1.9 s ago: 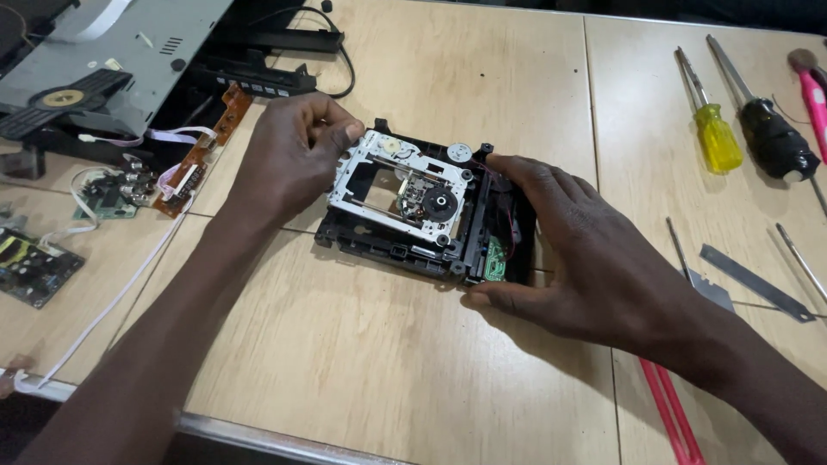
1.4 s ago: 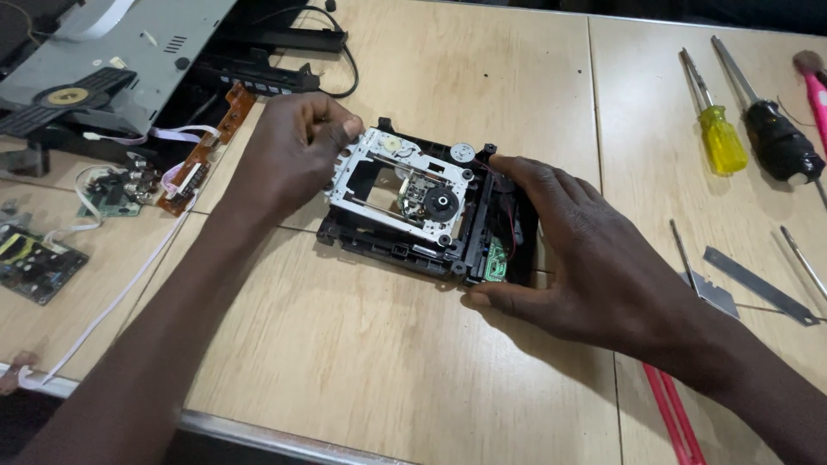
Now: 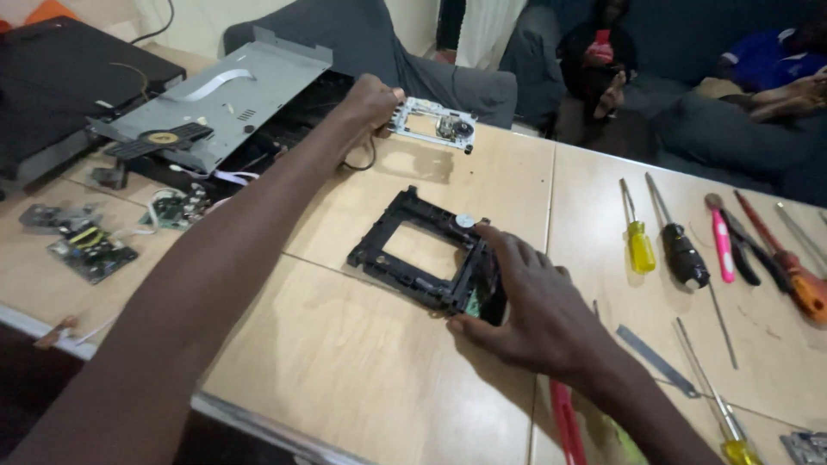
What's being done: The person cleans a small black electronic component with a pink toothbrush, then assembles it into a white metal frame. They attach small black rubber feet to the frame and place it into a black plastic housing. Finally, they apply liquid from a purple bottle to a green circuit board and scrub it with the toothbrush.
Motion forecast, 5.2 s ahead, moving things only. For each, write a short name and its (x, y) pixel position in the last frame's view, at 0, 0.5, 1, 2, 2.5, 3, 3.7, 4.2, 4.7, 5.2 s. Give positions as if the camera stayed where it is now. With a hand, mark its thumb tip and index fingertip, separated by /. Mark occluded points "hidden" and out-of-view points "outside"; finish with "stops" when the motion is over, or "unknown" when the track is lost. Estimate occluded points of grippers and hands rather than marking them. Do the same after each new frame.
white metal optical pickup frame: (430, 125) (440, 141) (439, 157) stops
black plastic housing: (426, 256) (426, 256) (426, 256) (426, 256) (441, 276) (425, 299) (431, 288) stops
small green and brown circuit board: (473, 304) (473, 304) (473, 304) (473, 304) (449, 324) (397, 355) (436, 356) (441, 369) (445, 387) (446, 382)
left hand: (406, 94)/(391, 107) (422, 110)/(403, 119) (406, 116)/(403, 114) (377, 297)/(343, 256) (396, 310)/(351, 246) (385, 387)/(388, 321) (446, 391)/(453, 357) (455, 394)/(457, 361) (458, 391)/(454, 366) (437, 396)/(456, 372)
right hand: (454, 323)/(475, 222) (452, 320)/(477, 220) (450, 319)/(476, 223) (514, 252)/(514, 226) (518, 306)/(510, 265) (434, 379)/(424, 332) (452, 380)/(448, 358) outside/(604, 459) outside unknown

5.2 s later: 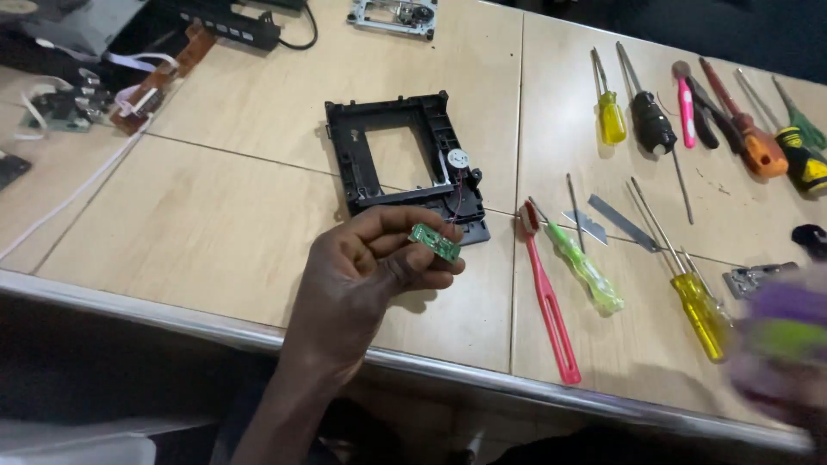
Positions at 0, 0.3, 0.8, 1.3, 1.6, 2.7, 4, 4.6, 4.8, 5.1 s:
purple liquid bottle: (803, 319) (596, 281) (543, 258) (525, 247) (528, 247) (561, 255) outside hidden hidden hidden
pink toothbrush: (545, 291) (545, 291) (545, 291) (545, 291) (545, 291) (545, 291) (545, 291) (562, 278) (597, 286) (522, 285)
left hand: (433, 245)/(446, 229) (431, 236)/(444, 219) (424, 238)/(430, 217) (422, 237)/(426, 213) (420, 237)/(425, 209) (421, 235)/(429, 209) (450, 238)/(441, 212) (439, 236)/(443, 211) stops

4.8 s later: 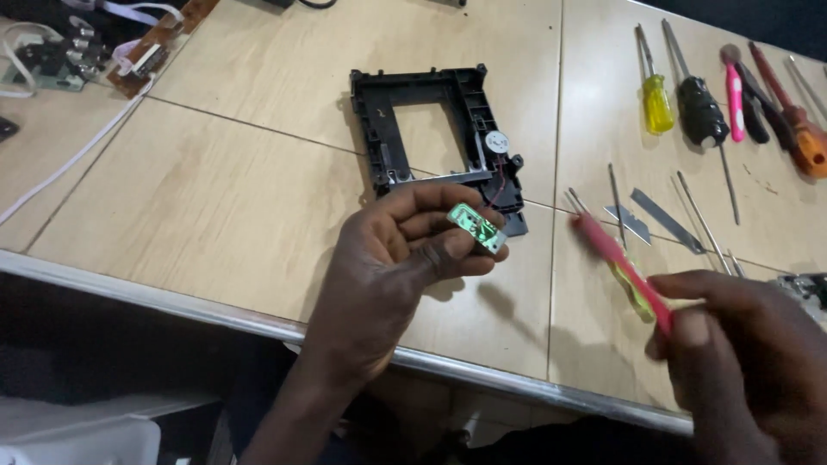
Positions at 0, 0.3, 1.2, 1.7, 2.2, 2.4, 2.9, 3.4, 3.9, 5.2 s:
pink toothbrush: (647, 296) (563, 291) (570, 296) (534, 294) (533, 292) (578, 335) (586, 236) (602, 175) (598, 176) (570, 258)
left hand: (472, 233)/(478, 205) (471, 239)/(482, 203) (469, 235)/(475, 201) (479, 246)/(483, 201) (479, 239)/(487, 197) (475, 243)/(479, 197) (484, 251)/(477, 205) (481, 248)/(479, 211) (476, 245)/(477, 206) (473, 236)/(459, 206)
right hand: (674, 313)/(654, 289) (575, 301)/(568, 282) (603, 306)/(580, 287) (542, 301)/(530, 287) (542, 299)/(527, 285) (589, 350)/(573, 320) (593, 249)/(578, 224) (613, 180)/(589, 179) (611, 182)/(592, 173) (577, 274)/(576, 236)

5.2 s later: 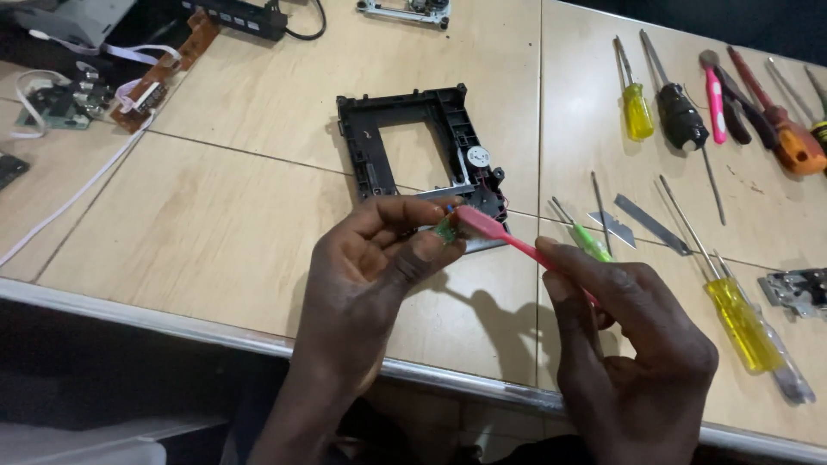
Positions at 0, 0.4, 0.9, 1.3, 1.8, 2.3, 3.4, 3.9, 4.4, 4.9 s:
small green and brown circuit board: (447, 229) (457, 219) (460, 223) (462, 238) (457, 262) (445, 282) (491, 246) (482, 243) (476, 230) (479, 227)
pink toothbrush: (547, 262) (531, 273) (551, 246) (565, 267) (522, 247) (474, 277) (568, 248) (584, 236) (532, 306) (539, 308)
left hand: (448, 245)/(438, 216) (445, 251)/(427, 207) (451, 257)/(430, 207) (474, 266)/(451, 201) (458, 275)/(457, 213) (359, 244)/(340, 213) (481, 255)/(478, 224) (470, 252)/(473, 215) (472, 246)/(465, 213) (474, 250)/(463, 218)
right hand: (554, 277)/(550, 241) (539, 292)/(529, 259) (562, 270)/(559, 235) (562, 289)/(541, 269) (476, 256)/(473, 259) (428, 311)/(477, 302) (525, 261)/(506, 261) (576, 268)/(528, 255) (543, 361)/(537, 303) (550, 366)/(551, 301)

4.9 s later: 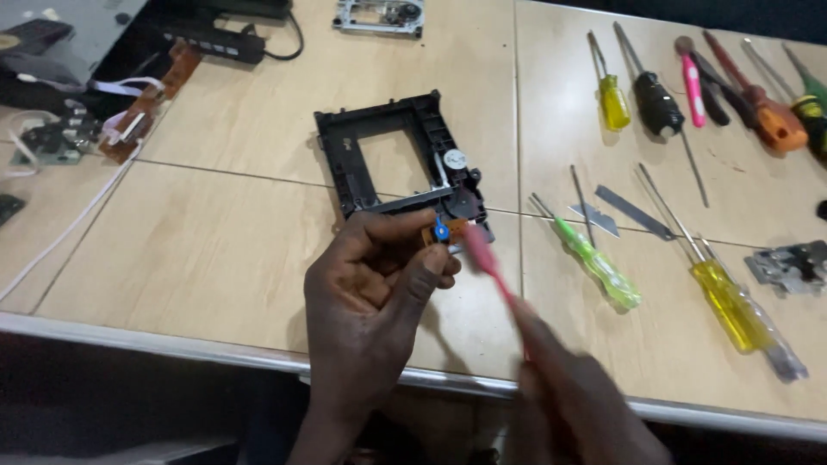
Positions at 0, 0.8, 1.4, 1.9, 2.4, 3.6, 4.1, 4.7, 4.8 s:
small green and brown circuit board: (447, 232) (454, 244) (458, 244) (462, 249) (462, 248) (457, 244) (463, 243) (455, 244) (454, 233)
pink toothbrush: (514, 307) (500, 307) (537, 277) (527, 267) (532, 277) (504, 285) (495, 315) (504, 298) (496, 320)
left hand: (442, 255)/(433, 225) (449, 263)/(437, 237) (457, 263)/(442, 238) (460, 267)/(448, 239) (459, 266)/(451, 238) (454, 262)/(444, 234) (454, 261)/(445, 233) (448, 257)/(439, 233) (447, 255)/(438, 230)
right hand: (529, 363)/(525, 300) (508, 352)/(503, 293) (535, 348)/(542, 277) (531, 307)/(534, 258) (530, 299)/(533, 261) (516, 339)/(510, 290) (512, 372)/(497, 313) (519, 351)/(508, 301) (510, 383)/(500, 324)

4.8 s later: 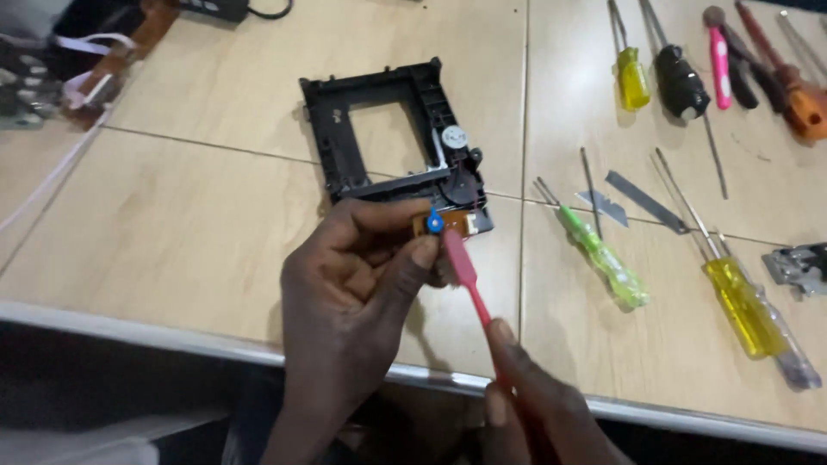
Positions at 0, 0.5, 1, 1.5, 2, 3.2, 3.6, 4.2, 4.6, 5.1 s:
small green and brown circuit board: (445, 225) (447, 222) (463, 235) (470, 246) (467, 249) (465, 250) (461, 263) (464, 243) (461, 252) (451, 252)
pink toothbrush: (487, 322) (497, 275) (546, 307) (578, 323) (505, 300) (513, 266) (527, 244) (496, 244) (613, 318) (595, 304)
left hand: (435, 250)/(427, 220) (439, 250)/(426, 222) (448, 254)/(440, 228) (450, 255)/(446, 231) (458, 262)/(448, 237) (449, 258)/(441, 233) (446, 254)/(458, 225) (458, 263)/(459, 213) (442, 255)/(465, 233) (435, 258)/(458, 236)
right hand: (499, 391)/(491, 327) (505, 354)/(499, 294) (545, 384)/(546, 316) (544, 369)/(550, 299) (514, 356)/(506, 299) (520, 326)/(514, 271) (498, 279)/(491, 285) (470, 279)/(463, 281) (616, 341)/(600, 292) (629, 336)/(595, 281)

